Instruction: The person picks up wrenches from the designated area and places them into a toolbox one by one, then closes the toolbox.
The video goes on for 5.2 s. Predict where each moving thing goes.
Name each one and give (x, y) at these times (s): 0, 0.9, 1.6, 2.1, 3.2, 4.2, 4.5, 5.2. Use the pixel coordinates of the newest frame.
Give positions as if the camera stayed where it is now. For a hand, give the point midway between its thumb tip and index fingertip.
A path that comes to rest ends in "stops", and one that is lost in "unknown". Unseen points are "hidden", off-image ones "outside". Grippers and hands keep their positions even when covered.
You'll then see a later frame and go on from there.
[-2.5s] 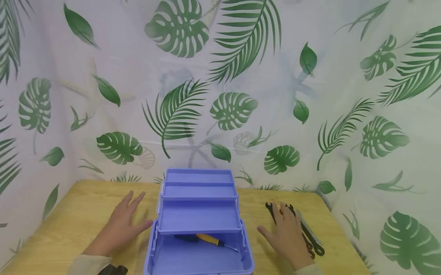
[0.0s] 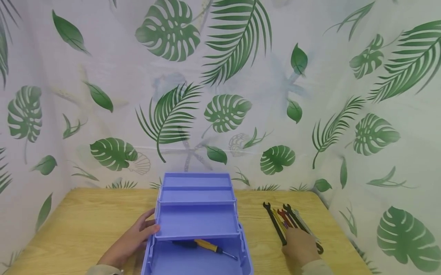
black combination wrench: (276, 224) (274, 221) (272, 215) (270, 216) (266, 207) (266, 205) (266, 205) (262, 202)
right hand: (288, 238) (285, 233) (282, 224) (282, 227) (282, 215) (281, 210) (281, 209) (278, 207)

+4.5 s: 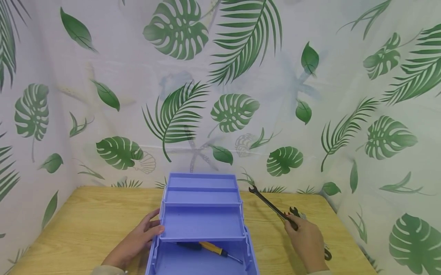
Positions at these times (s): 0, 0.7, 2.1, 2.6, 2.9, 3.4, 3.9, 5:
black combination wrench: (273, 208) (269, 204) (251, 208) (245, 214) (244, 215) (240, 219) (235, 223) (211, 227)
right hand: (287, 212) (284, 210) (271, 212) (268, 215) (266, 217) (264, 218) (259, 220) (239, 220)

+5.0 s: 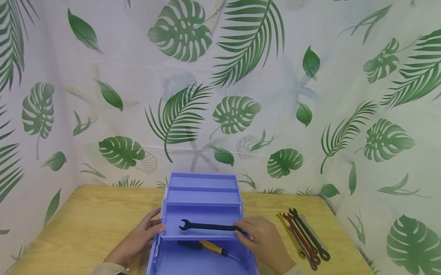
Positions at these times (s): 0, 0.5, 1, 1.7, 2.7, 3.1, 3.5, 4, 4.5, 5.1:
black combination wrench: (212, 227) (207, 228) (203, 231) stops
right hand: (240, 221) (234, 220) (230, 221) (240, 218) (265, 208) (264, 209) (264, 210) (264, 210) (264, 212) (284, 223)

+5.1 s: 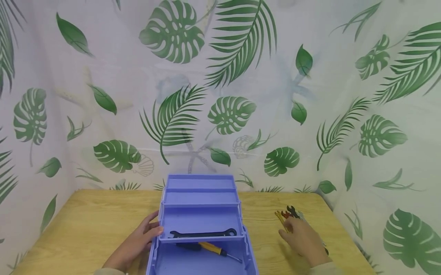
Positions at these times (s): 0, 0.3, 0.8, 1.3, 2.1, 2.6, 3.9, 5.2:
gold combination wrench: (281, 220) (281, 220) (281, 220) (287, 231) (279, 229) (277, 226) (274, 223) (270, 224)
right hand: (282, 222) (295, 237) (297, 240) (298, 241) (293, 238) (292, 231) (283, 225) (282, 232)

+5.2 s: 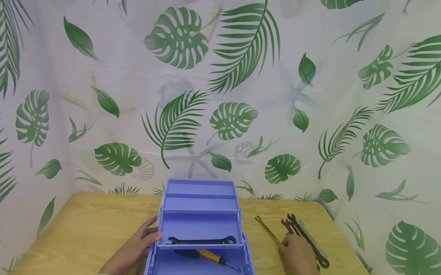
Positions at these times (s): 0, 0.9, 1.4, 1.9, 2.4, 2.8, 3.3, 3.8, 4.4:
gold combination wrench: (271, 233) (268, 223) (265, 214) (260, 212) (257, 214) (255, 214) (251, 218) (242, 222) (224, 230)
right hand: (282, 240) (280, 228) (278, 218) (274, 215) (272, 215) (271, 215) (269, 217) (261, 220) (247, 223)

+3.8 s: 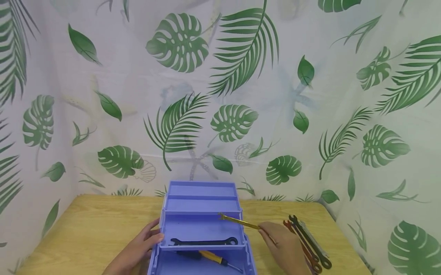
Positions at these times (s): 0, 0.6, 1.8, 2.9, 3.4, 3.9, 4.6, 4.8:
gold combination wrench: (244, 223) (226, 231) (208, 231) (204, 234) stops
right hand: (262, 221) (249, 224) (231, 224) (241, 218) (259, 225) stops

